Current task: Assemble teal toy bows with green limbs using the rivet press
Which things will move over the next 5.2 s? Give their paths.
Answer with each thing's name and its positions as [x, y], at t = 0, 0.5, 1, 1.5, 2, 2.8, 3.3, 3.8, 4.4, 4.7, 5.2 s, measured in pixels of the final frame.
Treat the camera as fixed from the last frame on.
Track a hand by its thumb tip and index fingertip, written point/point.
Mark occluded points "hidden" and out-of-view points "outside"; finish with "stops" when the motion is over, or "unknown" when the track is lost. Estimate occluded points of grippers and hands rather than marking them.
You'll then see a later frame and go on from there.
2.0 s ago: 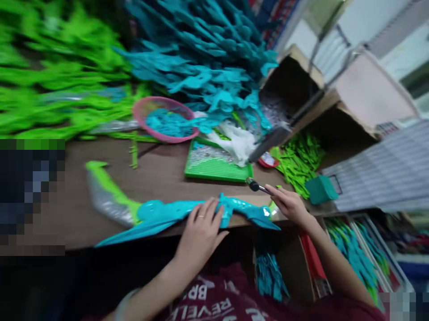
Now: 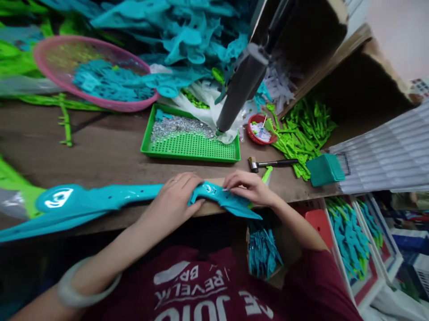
teal toy bow with green limbs: [181, 191] [182, 191] [183, 192] [183, 192] [191, 186] [169, 193] [201, 224] [187, 246] [72, 261] [143, 246] [149, 245]
left hand: [200, 198]/[204, 187] [198, 197]/[204, 185] [197, 196]/[203, 185] [202, 203]/[204, 187] [200, 200]/[207, 183] [49, 191]/[102, 183] [81, 174]/[145, 173] unknown
right hand: [232, 191]/[230, 192] [222, 193]/[221, 196] [221, 195]/[220, 197] [219, 194]/[217, 197] [260, 206]/[259, 197] [247, 223]/[258, 200] [236, 255]/[219, 235] [233, 271]/[201, 269] [259, 137]/[264, 140] unknown

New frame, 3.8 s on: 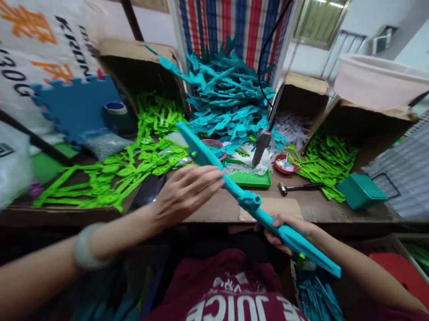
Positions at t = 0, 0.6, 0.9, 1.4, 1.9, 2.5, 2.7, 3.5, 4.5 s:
teal toy bow with green limbs: [249, 202] [206, 219] [226, 222] [228, 221] [233, 223] [240, 235] [237, 232] [238, 233] [231, 221]
left hand: [212, 192]/[219, 186] [196, 207]/[203, 211] [220, 217]/[221, 217] [227, 221]/[225, 223] [229, 224]/[228, 225] [235, 232]/[235, 233] [238, 235]/[235, 235] [230, 231]/[226, 232] [220, 217]/[220, 215]
right hand: [270, 225]/[255, 229] [281, 165]/[285, 166] unknown

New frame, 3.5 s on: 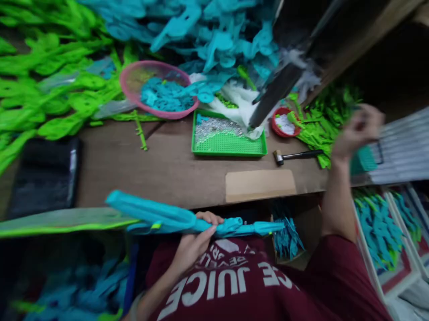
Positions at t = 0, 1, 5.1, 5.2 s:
teal toy bow with green limbs: [227, 226] [218, 234] hidden hidden
left hand: [215, 227]/[210, 224] [201, 246]/[198, 222] unknown
right hand: [331, 110]/[312, 107] [256, 241]/[259, 214] [301, 234]/[305, 235] [305, 237]/[308, 238]

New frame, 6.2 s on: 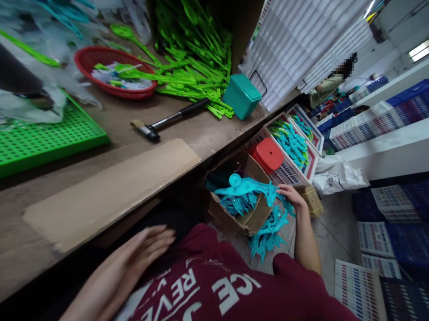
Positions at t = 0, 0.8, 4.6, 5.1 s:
teal bow half-shell with wires: [269, 192] [248, 199] hidden hidden
left hand: [150, 227]/[165, 225] [180, 176]/[204, 171] unknown
right hand: [272, 191]/[272, 192] [260, 186]/[254, 186] [231, 179]/[230, 178] [219, 192]/[219, 194]

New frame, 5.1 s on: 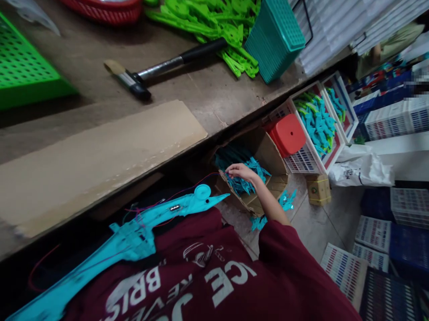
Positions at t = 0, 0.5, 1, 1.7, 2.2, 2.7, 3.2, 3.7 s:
right hand: [225, 171]/[225, 173] [230, 167]/[230, 169] [234, 173]/[234, 173] [233, 169]/[233, 171] [237, 167]/[239, 168] [234, 163]/[236, 165] [237, 158]/[234, 161] [251, 156]/[248, 159]

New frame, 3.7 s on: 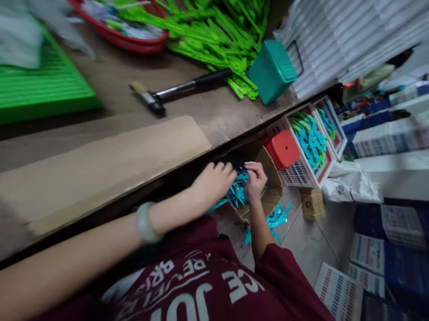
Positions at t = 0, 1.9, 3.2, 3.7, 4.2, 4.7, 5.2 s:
teal bow half-shell with wires: hidden [64, 174] outside outside outside [4, 175] [4, 175]
right hand: [250, 168]/[247, 171] [105, 161]/[68, 147] unknown

